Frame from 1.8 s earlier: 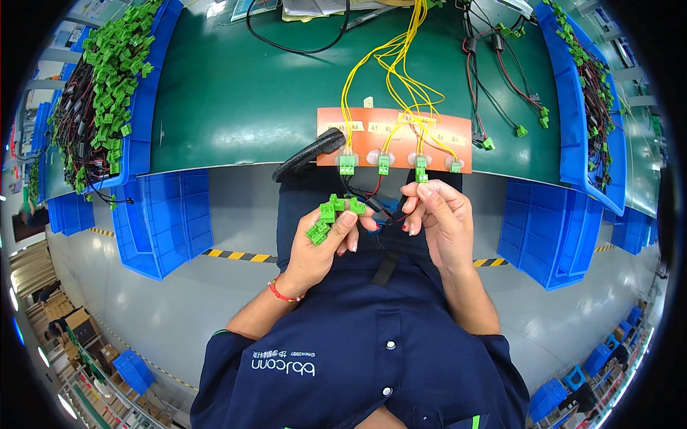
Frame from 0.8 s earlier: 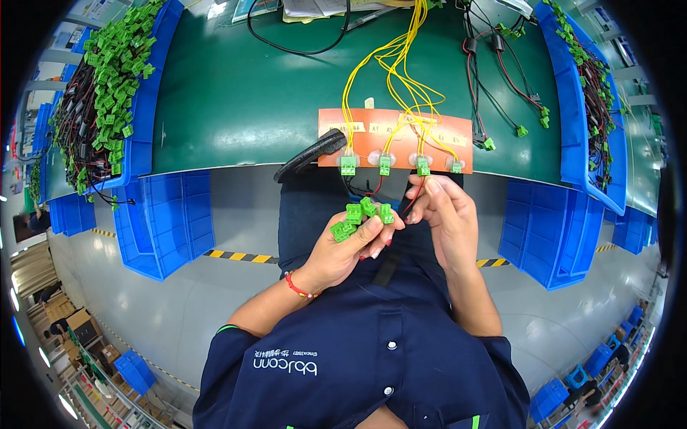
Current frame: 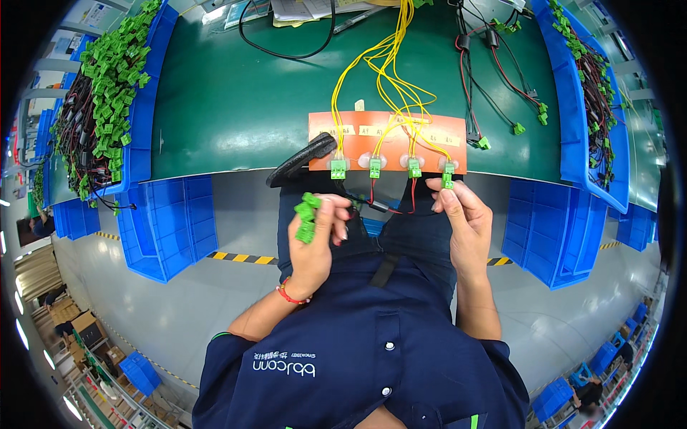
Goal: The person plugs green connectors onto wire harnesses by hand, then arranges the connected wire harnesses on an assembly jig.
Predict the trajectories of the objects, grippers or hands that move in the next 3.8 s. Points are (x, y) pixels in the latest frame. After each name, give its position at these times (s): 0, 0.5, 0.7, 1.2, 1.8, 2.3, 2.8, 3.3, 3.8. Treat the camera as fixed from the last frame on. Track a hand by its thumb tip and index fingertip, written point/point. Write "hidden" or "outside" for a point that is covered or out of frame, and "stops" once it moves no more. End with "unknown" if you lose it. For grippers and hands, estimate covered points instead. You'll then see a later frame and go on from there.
bunch of wire harnesses with green connectors: (307, 218) (336, 216) (340, 220) (338, 215) (324, 191) (338, 193) (266, 221) (138, 96) (99, 46)
red-black wire harness with green connectors: (380, 206) (386, 211) (379, 227) (378, 218) (381, 215) (390, 237) (365, 258) hidden hidden
left hand: (325, 203)/(344, 202) (358, 208)/(372, 201) (363, 214)/(375, 210) (360, 206)/(374, 203) (344, 179)/(372, 177) (364, 182)/(390, 186) (286, 228)/(309, 237) unknown
right hand: (443, 193)/(430, 184) (421, 200)/(410, 180) (373, 249)/(361, 217) (497, 238)/(477, 241) (488, 225)/(469, 225) (433, 196)/(413, 211) (374, 285)/(355, 270) (366, 261)/(348, 244) (378, 253)/(370, 241)

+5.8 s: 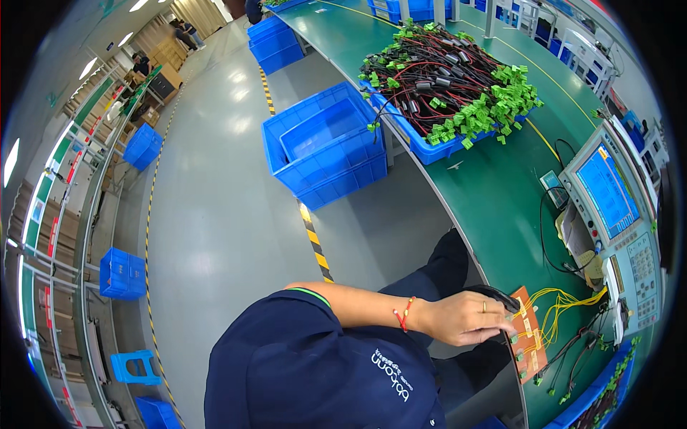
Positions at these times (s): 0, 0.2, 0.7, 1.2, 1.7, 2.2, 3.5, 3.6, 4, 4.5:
red-black wire harness with green connectors: hidden hidden (480, 366) (477, 345) (479, 345) (477, 342) (451, 360) (452, 361) (455, 360) (460, 356)
left hand: (494, 332)/(510, 328) (489, 381)/(509, 371) (486, 368)/(480, 367) (479, 324)/(476, 332) (486, 331)/(481, 337) (486, 323)/(484, 332) (443, 373)/(441, 370) (442, 374)/(442, 372) (443, 373)/(448, 366) (441, 366)/(444, 360)

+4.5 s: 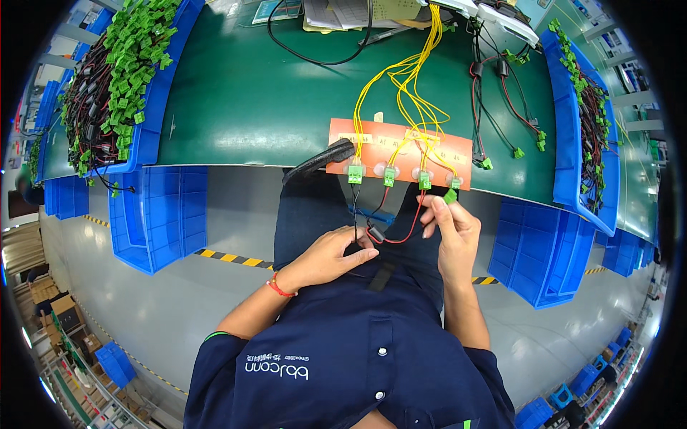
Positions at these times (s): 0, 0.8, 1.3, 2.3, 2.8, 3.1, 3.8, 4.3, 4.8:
red-black wire harness with green connectors: (377, 233) (381, 224) (381, 216) (376, 246) (366, 271) (343, 241) (349, 237) (353, 243) (360, 259)
red-black wire harness with green connectors: hidden hidden hidden hidden hidden (588, 114) (622, 253) (584, 295) (555, 289)
left hand: (376, 255)/(375, 243) (378, 260)/(384, 255) (385, 259)/(401, 254) (368, 200)/(380, 221) (366, 246)/(382, 263) (357, 234)/(383, 256) (374, 229)/(394, 249) (385, 242)/(399, 254) (403, 266)/(418, 252)
right hand: (436, 202)/(422, 202) (453, 198)/(437, 196) (433, 249)/(419, 245) (420, 210)/(398, 205) (511, 238)/(508, 215) (585, 114)/(588, 104) (643, 314)/(655, 284) (574, 384)/(588, 343) (534, 333)/(557, 334)

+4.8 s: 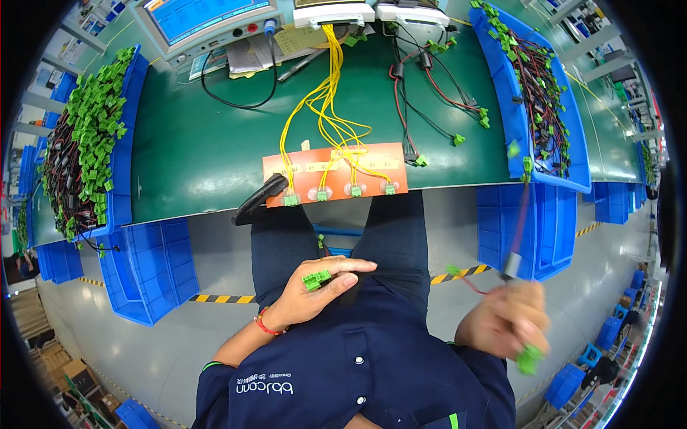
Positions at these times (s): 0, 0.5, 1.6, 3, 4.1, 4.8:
red-black wire harness with green connectors: (318, 279) (325, 273) (352, 249) (311, 240) (272, 240) (295, 247)
red-black wire harness with green connectors: (512, 268) (366, 249) (400, 229) (351, 254) (309, 229) (330, 233)
left hand: (356, 278)/(370, 262) (359, 266)/(358, 235) (389, 240)/(408, 240) (331, 222)/(350, 220) (289, 227)/(299, 219) (319, 239)/(327, 234)
right hand: (501, 318)/(524, 315) (363, 270)/(347, 233) (513, 169)/(512, 147) (453, 216)/(451, 200) (335, 235)/(330, 241) (374, 234)/(367, 224)

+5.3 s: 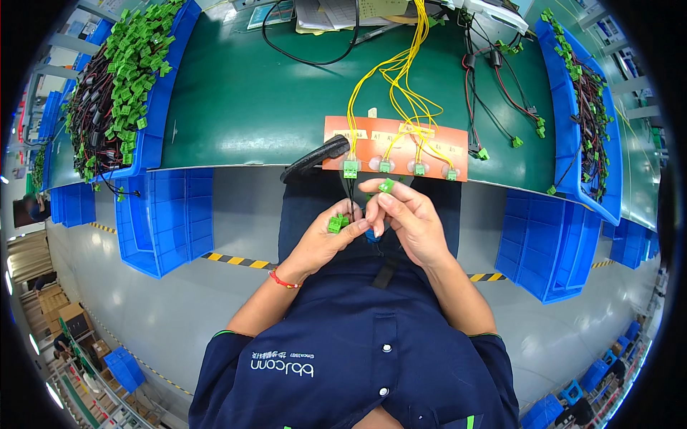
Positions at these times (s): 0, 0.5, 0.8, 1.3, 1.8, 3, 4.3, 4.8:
red-black wire harness with green connectors: (338, 223) (325, 220) (344, 219) (352, 230) (330, 228) (333, 241) (319, 195) (348, 224)
red-black wire harness with green connectors: (367, 206) (363, 197) (367, 197) (375, 226) (372, 223) (380, 213) (385, 210) (388, 228)
left hand: (365, 222)/(360, 224) (349, 212)/(348, 191) (363, 216)/(362, 194) (374, 236)/(388, 228) (355, 225)/(362, 217) (372, 239)/(385, 230) (347, 183)/(349, 188) (377, 219)/(380, 220)
right hand: (388, 194)/(368, 185) (382, 188)/(360, 184) (385, 185)/(369, 186) (437, 200)/(416, 197) (399, 207)/(387, 205) (419, 178)/(400, 211) (450, 192)/(442, 191) (385, 256)/(377, 237)

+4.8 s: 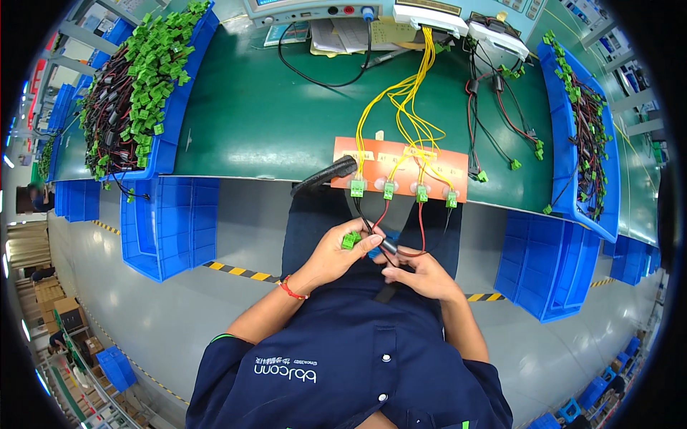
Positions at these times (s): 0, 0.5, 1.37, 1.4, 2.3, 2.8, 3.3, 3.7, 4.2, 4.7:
red-black wire harness with green connectors: (351, 240) (340, 236) (341, 211) (341, 210) (330, 257) (343, 257) (341, 261) (321, 224) (321, 226) (326, 223)
red-black wire harness with green connectors: (389, 246) (383, 239) (381, 255) (381, 256) (360, 255) (361, 235) (356, 243) (333, 207) (330, 207) (341, 208)
red-black wire harness with green connectors: hidden hidden hidden hidden (587, 132) (442, 271) (387, 256) (380, 226) (369, 226) (369, 220)
left hand: (379, 236)/(381, 238) (366, 230)/(367, 225) (372, 201)/(386, 218) (371, 202)/(381, 220) (366, 257)/(379, 265) (387, 245)/(402, 216) (382, 258)/(393, 246) (352, 209)/(360, 215) (354, 209)/(359, 212) (352, 214)/(358, 210)
right hand: (385, 272)/(378, 254) (492, 246)/(475, 252) (428, 216)/(405, 212) (421, 212)/(396, 215) (592, 134)/(587, 131) (434, 275)/(438, 265) (387, 264)/(393, 252) (407, 240)/(389, 231) (389, 214)/(381, 212) (394, 204)/(380, 204)

